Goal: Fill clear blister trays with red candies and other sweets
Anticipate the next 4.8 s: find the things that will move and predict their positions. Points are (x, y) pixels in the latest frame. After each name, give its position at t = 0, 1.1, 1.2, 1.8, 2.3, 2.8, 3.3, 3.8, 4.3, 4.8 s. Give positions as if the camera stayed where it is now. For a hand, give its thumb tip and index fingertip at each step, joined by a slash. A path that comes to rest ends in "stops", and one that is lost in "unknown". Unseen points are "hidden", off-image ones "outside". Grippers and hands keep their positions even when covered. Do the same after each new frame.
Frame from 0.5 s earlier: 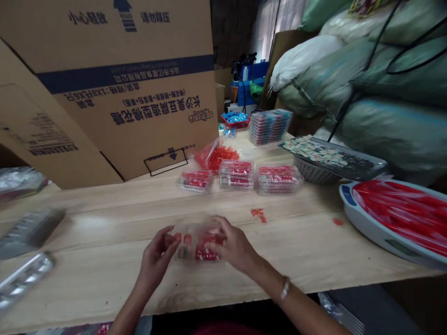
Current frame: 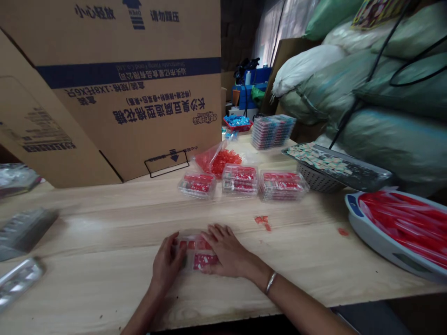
clear blister tray with red-and-white packet: (200, 256) (206, 257) (206, 257) (206, 257) (207, 258) (203, 257) (204, 258) (206, 260) (201, 263) (208, 264)
clear blister insert with square red candies: (199, 245) (220, 251) (237, 264) (260, 272) (258, 260) (256, 260) (255, 261) (223, 252) (200, 252) (207, 254)
left hand: (184, 245)/(180, 235) (187, 252)/(184, 246) (220, 259)/(219, 255) (261, 279)/(254, 273) (207, 249)/(211, 251) (196, 249)/(201, 252) (198, 244)/(202, 251) (176, 248)/(183, 249) (185, 255)/(184, 242) (190, 260)/(191, 246)
right hand: (203, 279)/(201, 234) (240, 290)/(237, 239) (259, 308)/(257, 250) (281, 313)/(273, 265) (278, 288)/(271, 252) (277, 297)/(269, 252) (273, 290)/(268, 252) (242, 287)/(238, 243) (208, 298)/(204, 246) (220, 302)/(209, 250)

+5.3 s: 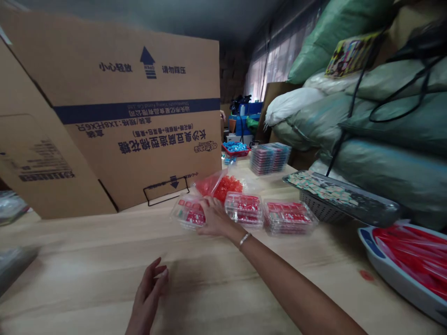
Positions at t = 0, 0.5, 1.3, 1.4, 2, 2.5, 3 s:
clear blister tray with red-and-white packet: (191, 208) (197, 209) (203, 208) (204, 208) (198, 213) (191, 209) (195, 208)
short stack of filled red candy trays: (192, 217) (197, 217) (203, 215) (204, 215) (198, 219) (191, 215) (195, 214)
tall stack of filled red candy trays: (244, 210) (244, 208) (241, 210) (241, 211) (234, 210) (232, 213) (236, 215)
stack of filled red candy trays: (289, 217) (289, 217) (284, 215) (283, 213) (273, 209) stops
left hand: (164, 271)/(160, 261) (186, 210)/(176, 205) (192, 206)/(192, 209) (194, 206)/(193, 210) (185, 211)/(184, 215) (200, 225)/(198, 214) (226, 209)/(216, 205)
right hand: (199, 237)/(198, 207) (221, 214)/(220, 199) (290, 205)/(288, 209) (287, 203)/(286, 207) (275, 198)/(278, 192) (226, 204)/(224, 199) (271, 198)/(272, 199)

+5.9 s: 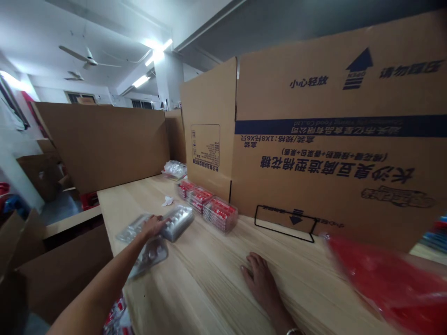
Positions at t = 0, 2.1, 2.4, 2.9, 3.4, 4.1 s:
stack of empty clear compartment trays: (136, 229) outside outside outside outside hidden
left hand: (169, 221)/(166, 218) outside outside outside outside unknown

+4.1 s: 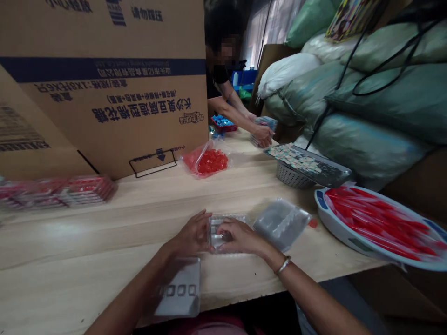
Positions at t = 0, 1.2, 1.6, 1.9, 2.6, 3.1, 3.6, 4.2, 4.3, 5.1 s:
stack of empty clear compartment trays: (228, 234) hidden (224, 242) (223, 254) (232, 250) (233, 247) (233, 267) (233, 248) (234, 249) (224, 249)
single empty clear blister tray: hidden hidden hidden hidden hidden hidden (221, 217) (195, 207) (195, 207) (183, 210)

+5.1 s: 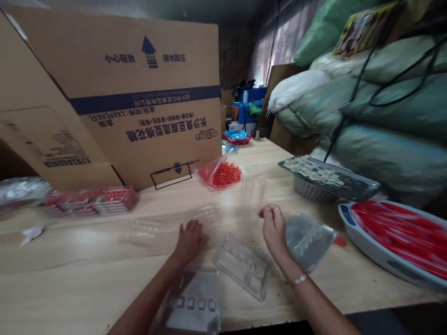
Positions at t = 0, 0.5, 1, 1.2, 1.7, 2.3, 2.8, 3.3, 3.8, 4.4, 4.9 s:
stack of empty clear compartment trays: (242, 265) (242, 265) (238, 265) (244, 258) (237, 254) (235, 257) (236, 260) (234, 254) (230, 254) (232, 257) (229, 259)
single empty clear blister tray: (143, 233) (140, 231) (153, 224) stops
single empty clear blister tray: (203, 220) (192, 214) stops
single empty clear blister tray: (252, 194) (238, 202) (223, 206) stops
single empty clear blister tray: hidden hidden hidden hidden hidden (262, 179) (255, 203) (255, 203) (255, 203) (255, 203) (252, 201)
single empty clear blister tray: hidden hidden hidden hidden hidden hidden hidden hidden hidden (251, 225) (284, 196)
left hand: (206, 236)/(205, 228) (160, 236)/(159, 226) (187, 244)/(184, 225) (223, 279)/(226, 261) (227, 269)/(225, 237) (226, 234)/(223, 218) (227, 270)/(230, 243) (220, 271)/(226, 243) (224, 274)/(222, 229) (240, 222)/(241, 217) (244, 216)/(249, 212)
right hand: (265, 206)/(262, 212) (247, 219)/(241, 216) (228, 270)/(234, 264) (234, 280)/(239, 278) (241, 271)/(237, 273) (269, 198)/(262, 200) (237, 243)/(241, 237) (232, 274)/(231, 273) (237, 269)/(235, 274) (259, 246)/(240, 243) (292, 196)/(296, 204)

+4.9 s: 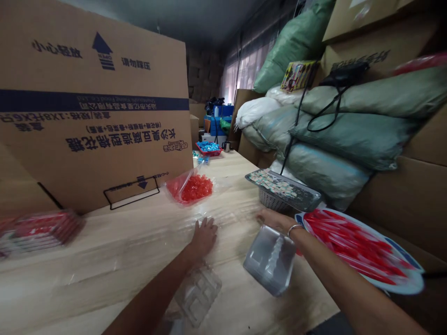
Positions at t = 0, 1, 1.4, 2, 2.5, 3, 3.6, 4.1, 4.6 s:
stack of empty clear compartment trays: (198, 293) (207, 280) (210, 287) (218, 278) (212, 279) hidden hidden hidden hidden
thin stack of clear blister inserts: outside outside outside outside outside outside outside (372, 244) (378, 256)
single empty clear blister tray: hidden hidden hidden (157, 287) outside outside hidden hidden hidden
single empty clear blister tray: hidden hidden hidden hidden hidden (171, 331) (144, 317) hidden hidden
left hand: (215, 236)/(221, 231) outside/(159, 310) (212, 283)/(212, 270) (160, 291)/(160, 259) outside (163, 334)/(168, 274) outside/(153, 288) unknown
right hand: (259, 211)/(262, 220) (205, 314)/(206, 324) (218, 293)/(218, 309) (199, 308)/(201, 311) (215, 295)/(216, 307) outside outside (382, 268)/(373, 256) unknown

